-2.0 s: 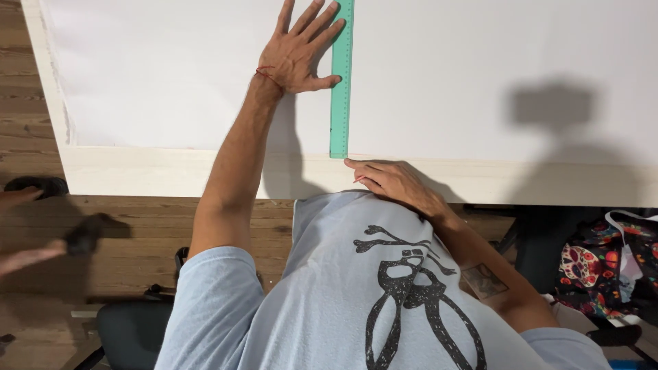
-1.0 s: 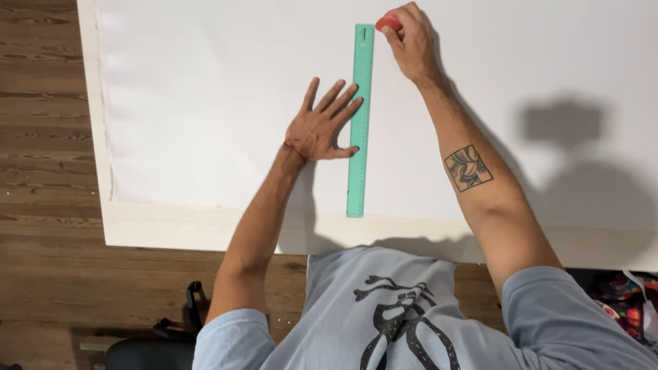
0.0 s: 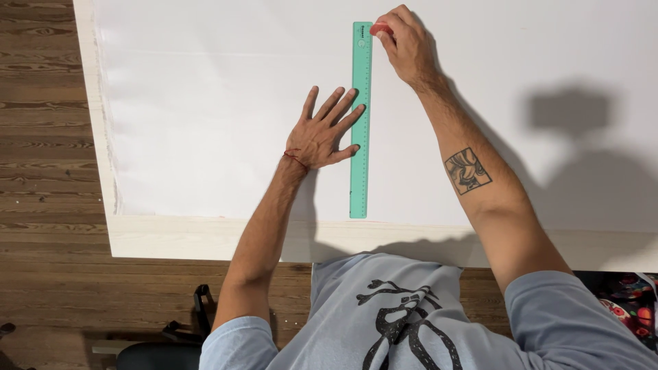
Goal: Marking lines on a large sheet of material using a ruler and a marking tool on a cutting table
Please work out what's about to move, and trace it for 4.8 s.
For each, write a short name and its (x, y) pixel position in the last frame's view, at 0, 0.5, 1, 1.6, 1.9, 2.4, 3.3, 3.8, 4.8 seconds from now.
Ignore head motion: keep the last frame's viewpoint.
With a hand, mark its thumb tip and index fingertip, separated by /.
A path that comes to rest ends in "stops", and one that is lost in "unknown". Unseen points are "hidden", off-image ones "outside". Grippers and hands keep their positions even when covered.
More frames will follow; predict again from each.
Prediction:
green plastic ruler: (360, 120) (361, 119) (361, 119) (360, 119) (359, 117) (357, 116) (356, 122) (265, 135) (257, 127)
red tailor's chalk: (381, 29) (382, 30) (383, 30) (383, 16) (378, 14) (385, 13) (391, 157) (285, 247) (283, 228)
left hand: (361, 147)/(364, 105) (360, 147)/(364, 105) (360, 146)/(364, 105) (361, 145)/(363, 103) (362, 146)/(362, 103) (360, 144)/(360, 101) (358, 145)/(361, 105) (266, 168)/(270, 121) (256, 168)/(262, 108)
right hand: (380, 31)/(378, 26) (382, 30)/(379, 26) (382, 29)/(378, 26) (383, 16)/(378, 15) (376, 16)/(375, 19) (378, 16)/(381, 17) (387, 158)/(384, 156) (282, 251)/(275, 240) (280, 230)/(279, 228)

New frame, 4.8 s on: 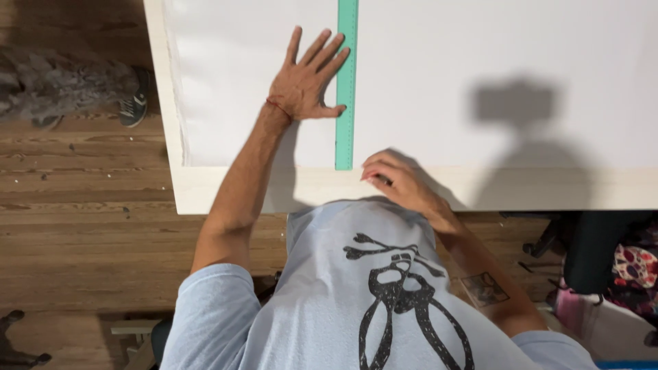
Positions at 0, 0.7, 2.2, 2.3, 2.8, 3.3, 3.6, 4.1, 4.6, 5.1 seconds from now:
green plastic ruler: (347, 67) (342, 68) (344, 59) (344, 60) (344, 59) (344, 61) (341, 62) (339, 62) (342, 60) (328, 72)
red tailor's chalk: (369, 176) outside outside outside outside outside outside outside outside (389, 87)
left hand: (348, 111)/(349, 47) (345, 111)/(345, 52) (346, 102)/(346, 43) (346, 102)/(346, 43) (345, 101)/(346, 42) (344, 102)/(345, 42) (346, 105)/(342, 45) (345, 102)/(341, 43) (347, 101)/(342, 42) (329, 109)/(329, 52)
right hand: (367, 177)/(364, 175) outside outside outside outside outside outside outside outside (383, 91)/(379, 88)

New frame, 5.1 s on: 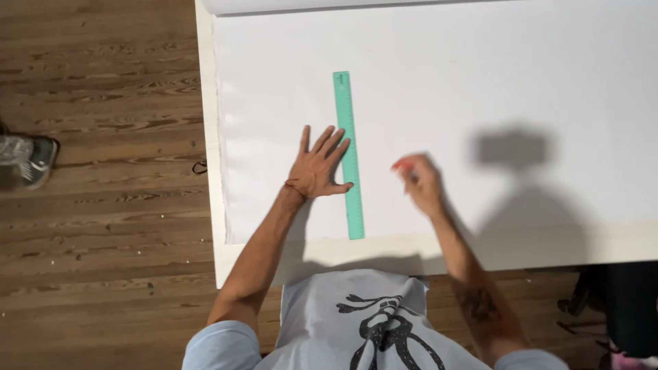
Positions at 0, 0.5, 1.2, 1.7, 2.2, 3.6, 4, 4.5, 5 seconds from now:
green plastic ruler: (349, 155) (275, 163) (272, 163) (269, 164) (271, 162) (269, 153) (270, 153) (258, 157) (254, 159)
red tailor's chalk: (402, 164) (302, 268) (309, 201) (287, 81) (284, 78) (284, 78) (289, 70) (282, 67) (279, 67)
left hand: (351, 185)/(348, 140) (278, 198)/(277, 152) (274, 207)/(275, 152) (274, 206)/(270, 156) (275, 204)/(270, 155) (273, 195)/(269, 147) (273, 195)/(269, 147) (270, 197)/(256, 150) (267, 200)/(251, 152)
right hand: (397, 168)/(394, 166) (300, 274)/(300, 271) (305, 203)/(303, 206) (284, 81)/(282, 80) (283, 79)/(279, 81) (284, 78)/(282, 79) (286, 70)/(284, 69) (280, 67)/(280, 70) (276, 70)/(277, 70)

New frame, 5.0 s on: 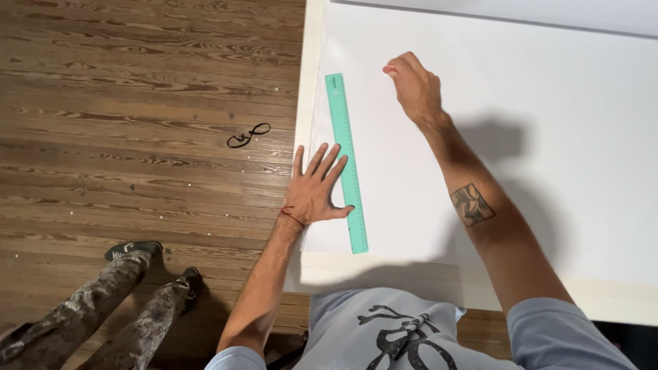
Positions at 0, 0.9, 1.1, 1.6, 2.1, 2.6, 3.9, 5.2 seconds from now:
green plastic ruler: (347, 163) (348, 166) (361, 164) (414, 104) (420, 91) (422, 89) stops
red tailor's chalk: (391, 69) (404, 70) (439, 133) (487, 135) (492, 120) (492, 121) (492, 86) hidden
left hand: (353, 209)/(346, 157) (358, 209)/(347, 157) (379, 206)/(363, 157) (421, 149)/(412, 110) (423, 143)/(412, 101) (424, 141)/(416, 97) (429, 139)/(417, 95) (420, 141)/(413, 96)
right hand: (387, 71)/(387, 72) (400, 70)/(396, 72) (434, 134)/(433, 134) (485, 137)/(487, 124) (490, 121)/(487, 119) (490, 121)/(488, 119) (493, 85)/(486, 89) (334, 63)/(329, 67)

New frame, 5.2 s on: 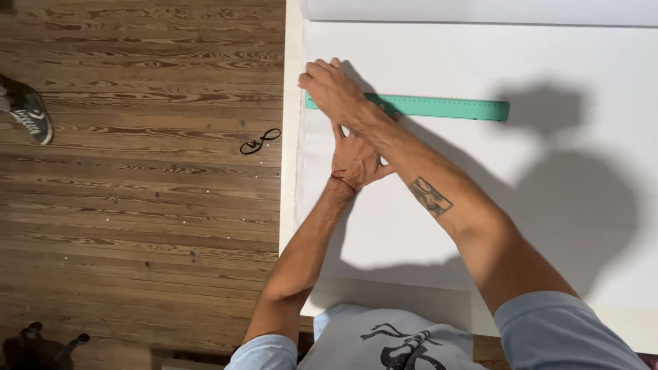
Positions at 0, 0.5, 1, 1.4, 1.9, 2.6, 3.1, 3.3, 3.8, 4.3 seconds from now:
green plastic ruler: (407, 105) (414, 117) (539, 126) (539, 119) (552, 115) (556, 115) (552, 115) (550, 115) (557, 117) outside
red tailor's chalk: hidden (461, 218) (624, 227) outside (607, 103) (611, 102) (576, 102) (515, 99) outside outside
left hand: (405, 163)/(396, 116) (418, 172)/(408, 126) (536, 185)/(527, 136) (538, 176)/(529, 128) (554, 175)/(539, 127) (556, 173)/(542, 125) (554, 174)/(537, 125) (551, 173)/(533, 126) (560, 175)/(546, 128) outside/(649, 136)
right hand: (312, 84)/(308, 88) (455, 218)/(453, 212) (616, 226)/(616, 221) (655, 125)/(653, 122) (609, 102)/(600, 104) (613, 100)/(601, 104) (569, 103)/(568, 102) (513, 99)/(509, 104) outside outside

